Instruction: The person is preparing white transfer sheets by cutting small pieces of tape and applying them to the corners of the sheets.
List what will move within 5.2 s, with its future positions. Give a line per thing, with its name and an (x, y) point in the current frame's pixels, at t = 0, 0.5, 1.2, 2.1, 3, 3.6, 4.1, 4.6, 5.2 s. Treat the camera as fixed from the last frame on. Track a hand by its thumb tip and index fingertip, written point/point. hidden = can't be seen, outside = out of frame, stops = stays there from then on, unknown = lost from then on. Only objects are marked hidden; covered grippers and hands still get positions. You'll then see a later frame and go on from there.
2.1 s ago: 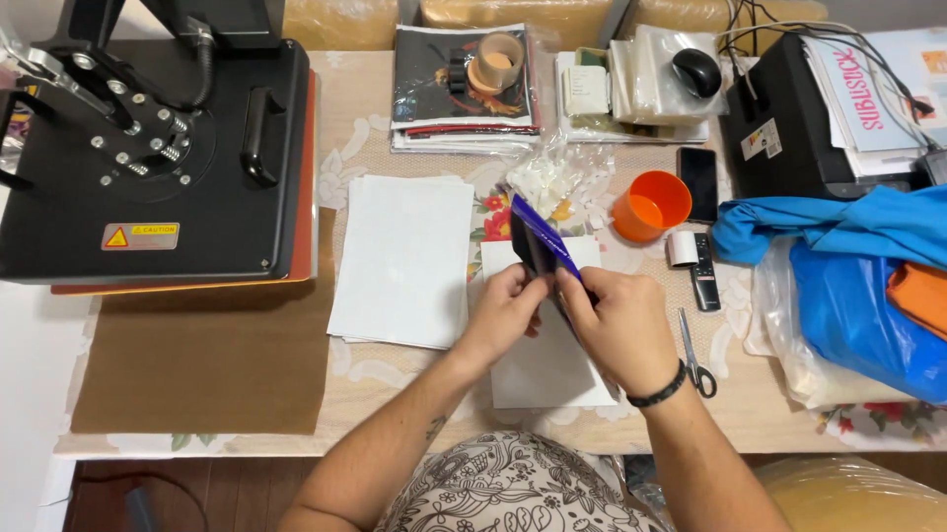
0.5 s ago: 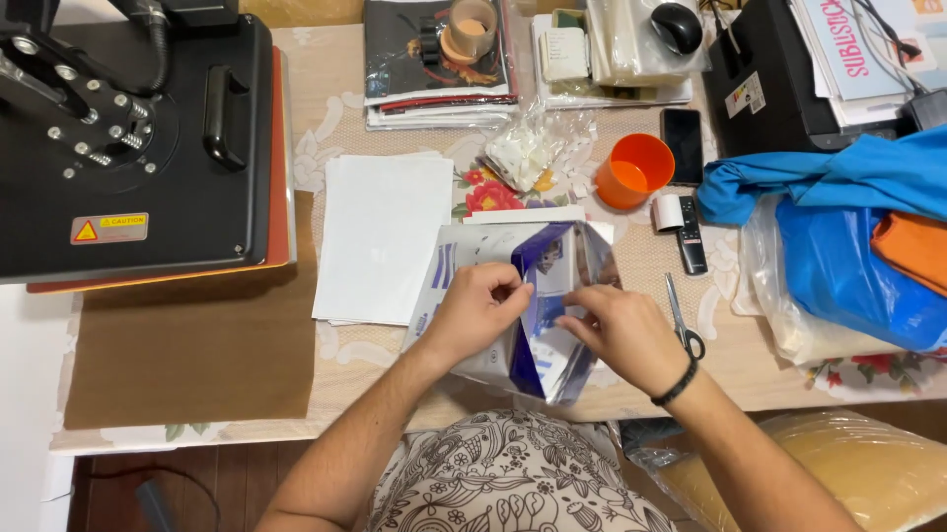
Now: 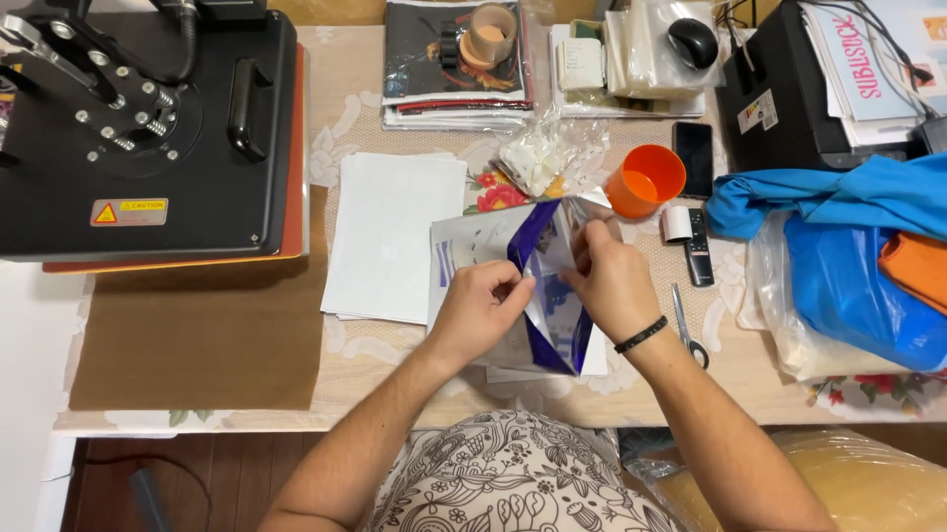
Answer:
purple Art-Jet paper package: (518, 284) (519, 257) (513, 245) (528, 241) (528, 247) (525, 253) (527, 264) (512, 259) (501, 273)
left hand: (529, 281)/(518, 299) (523, 296)/(524, 291) (524, 266)/(528, 264) (532, 263)/(537, 264) (536, 264)/(540, 265) (539, 275)/(539, 264) (520, 228)/(518, 237) (496, 250)/(487, 261) (478, 253)/(477, 263)
right hand: (565, 280)/(577, 255) (541, 243)/(537, 241) (539, 224)/(537, 216) (579, 223)/(583, 199) (579, 223)/(579, 235) (578, 239)/(581, 224) (547, 243)/(555, 254) (516, 267)/(526, 278) (510, 279)/(508, 271)

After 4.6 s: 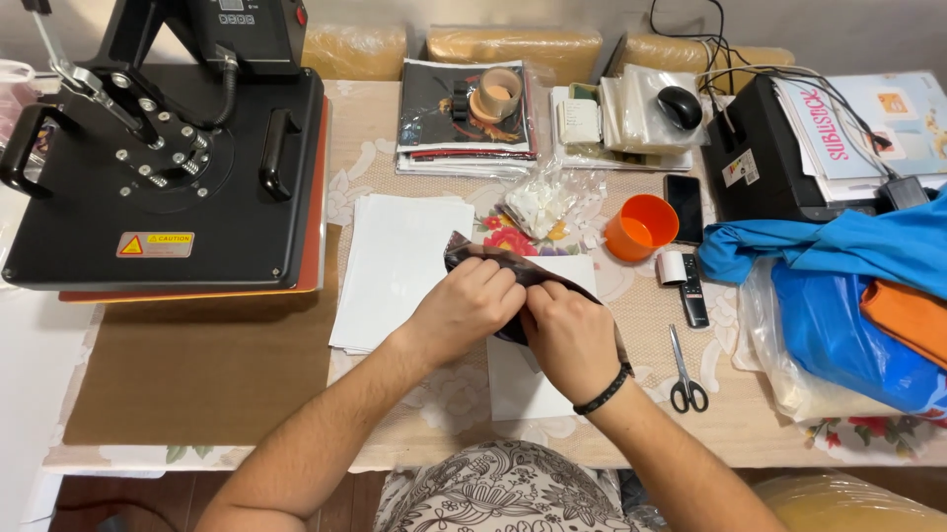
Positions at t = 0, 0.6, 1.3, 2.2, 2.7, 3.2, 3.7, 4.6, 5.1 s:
purple Art-Jet paper package: (525, 296) (515, 309) (524, 313) (522, 309) (523, 310) (532, 309) (530, 308) (536, 290) (527, 338)
transfer sheet with dark evolution print and white back: hidden hidden hidden hidden hidden hidden hidden (526, 271) (546, 293)
left hand: (511, 287)/(502, 297) (494, 289)/(493, 299) (504, 294)/(510, 290) (504, 297)/(512, 286) (503, 296)/(497, 300) (507, 293)/(503, 297) (515, 293)/(506, 300) (535, 337)/(522, 302) (481, 316)/(500, 312)
right hand: (528, 304)/(537, 314) (523, 315)/(521, 308) (549, 309)/(529, 304) (541, 304)/(533, 289) (551, 301)/(536, 300) (559, 288)/(547, 291) (549, 304)/(541, 298) (543, 295)/(547, 299) (645, 264)/(648, 262)

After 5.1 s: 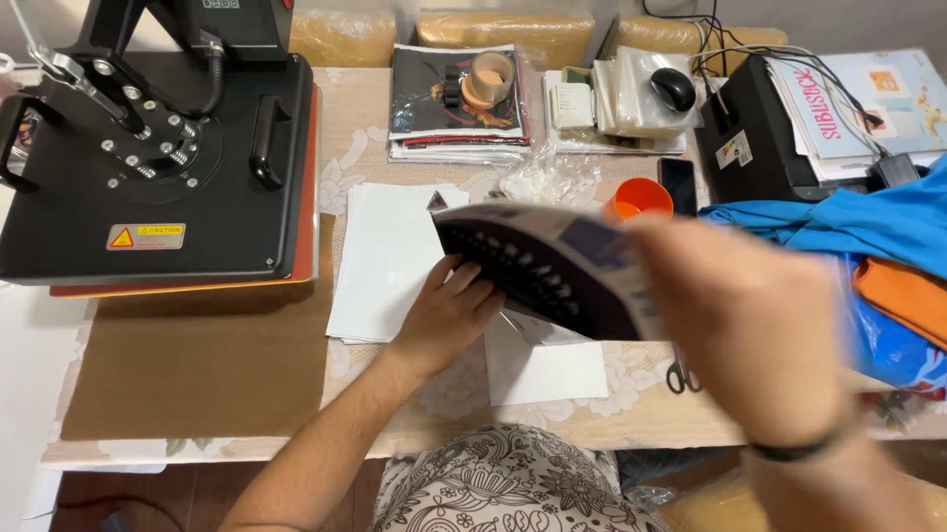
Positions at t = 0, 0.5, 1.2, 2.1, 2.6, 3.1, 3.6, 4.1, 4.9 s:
purple Art-Jet paper package: (525, 322) (421, 290) (421, 289) (715, 159) (876, 106) (843, 95) (784, 145) stops
white transfer sheet with faint band: hidden hidden (543, 325) (569, 344) (569, 344) (569, 344) (543, 325) (546, 330) (561, 341)
left hand: (479, 301)/(498, 296) (377, 282)/(371, 272) (396, 274)/(397, 281) (583, 150)/(588, 136) (507, 317)/(506, 317) (500, 340)/(472, 342) (504, 340)/(477, 342) (503, 345)/(480, 343) (505, 348)/(489, 344)

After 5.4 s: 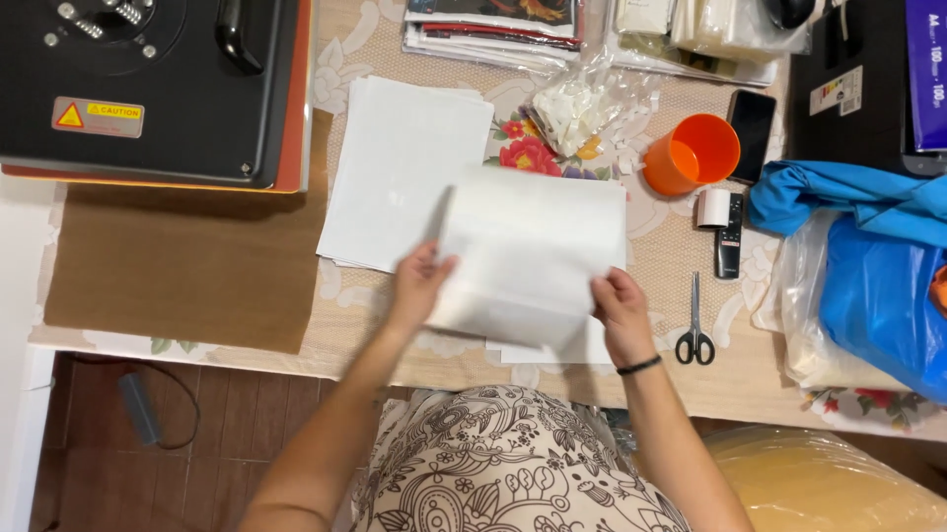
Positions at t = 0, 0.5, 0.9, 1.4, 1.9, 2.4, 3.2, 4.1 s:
transfer sheet with dark evolution print and white back: (592, 303) (592, 303) (592, 303) (583, 273) (618, 293) (597, 294) (576, 274) (597, 265)
white transfer sheet with faint band: (521, 260) (401, 193) stops
left hand: (458, 259)/(451, 244) (347, 215)/(323, 195) (506, 338)/(513, 307) (526, 348)/(517, 306) (527, 341)/(512, 303) (521, 323)/(506, 306) (520, 311)/(485, 290) (524, 290)/(490, 279)
right hand: (600, 286)/(599, 274) (586, 285)/(630, 271) (587, 291)/(628, 277) (601, 284)/(617, 285) (656, 315)/(664, 314) (621, 301)/(630, 299) (610, 284)/(622, 280) (619, 267)/(627, 261)

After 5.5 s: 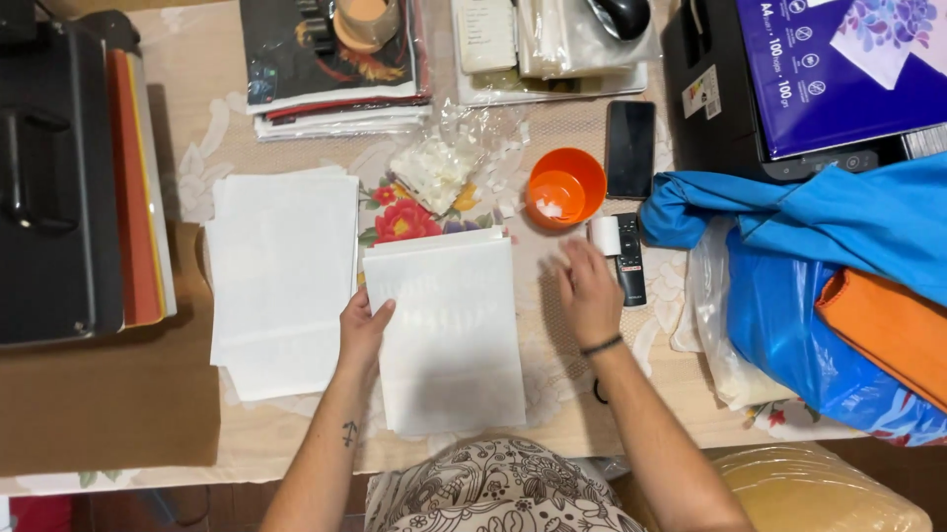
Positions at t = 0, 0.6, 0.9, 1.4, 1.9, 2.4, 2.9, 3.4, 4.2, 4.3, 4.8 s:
orange plastic cup: (565, 188) (550, 221) (550, 214) (558, 211) (566, 190) stops
small white piece of tape: (549, 208) (549, 208) (565, 231) (568, 230) (560, 224) (560, 246) (554, 244) (519, 275) (558, 285) (562, 298) (525, 372)
left hand: (395, 300)/(385, 283) (453, 283)/(461, 273) (542, 232)/(546, 233) (550, 220)/(552, 221) (556, 219)/(556, 206) (553, 230)/(552, 218) (541, 241)/(544, 228) (518, 277)/(512, 267) (549, 258)/(548, 259) (549, 287)/(553, 288) (539, 360)/(529, 336)
right hand: (559, 267)/(563, 246) (561, 259)/(553, 255) (551, 259)/(548, 253) (557, 258)/(551, 248) (567, 227)/(569, 211) (564, 244)/(573, 227) (551, 244)/(555, 222) (510, 296)/(507, 281) (560, 283)/(597, 251) (563, 284)/(599, 247) (576, 340)/(585, 319)

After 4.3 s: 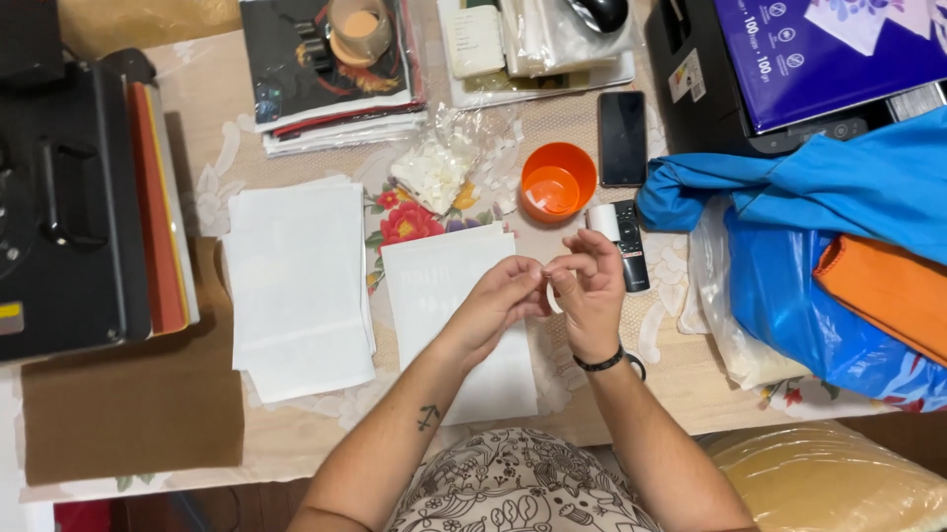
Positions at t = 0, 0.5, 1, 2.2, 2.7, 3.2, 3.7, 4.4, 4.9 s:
small white piece of tape: (545, 276) (516, 321) (494, 348) (504, 378) (514, 384) (513, 354) (578, 300) (520, 347) (488, 367)
black-handled scissors: (635, 364) (635, 364) (616, 353) (588, 441) (594, 442) (602, 423) (615, 343) (608, 390) (608, 390)
left hand: (539, 273)/(544, 274) (529, 339)/(518, 318) (498, 350)/(499, 317) (496, 389)/(512, 351) (507, 396)/(525, 360) (505, 367)/(517, 331) (581, 305)/(585, 283) (519, 350)/(516, 328) (484, 370)/(485, 350)
right hand: (552, 268)/(585, 230) (574, 326)/(582, 305) (611, 380)/(628, 347) (584, 481)/(579, 444) (591, 485)/(586, 447) (602, 467)/(594, 427) (610, 370)/(626, 335) (534, 359)/(534, 347) (501, 367)/(497, 360)

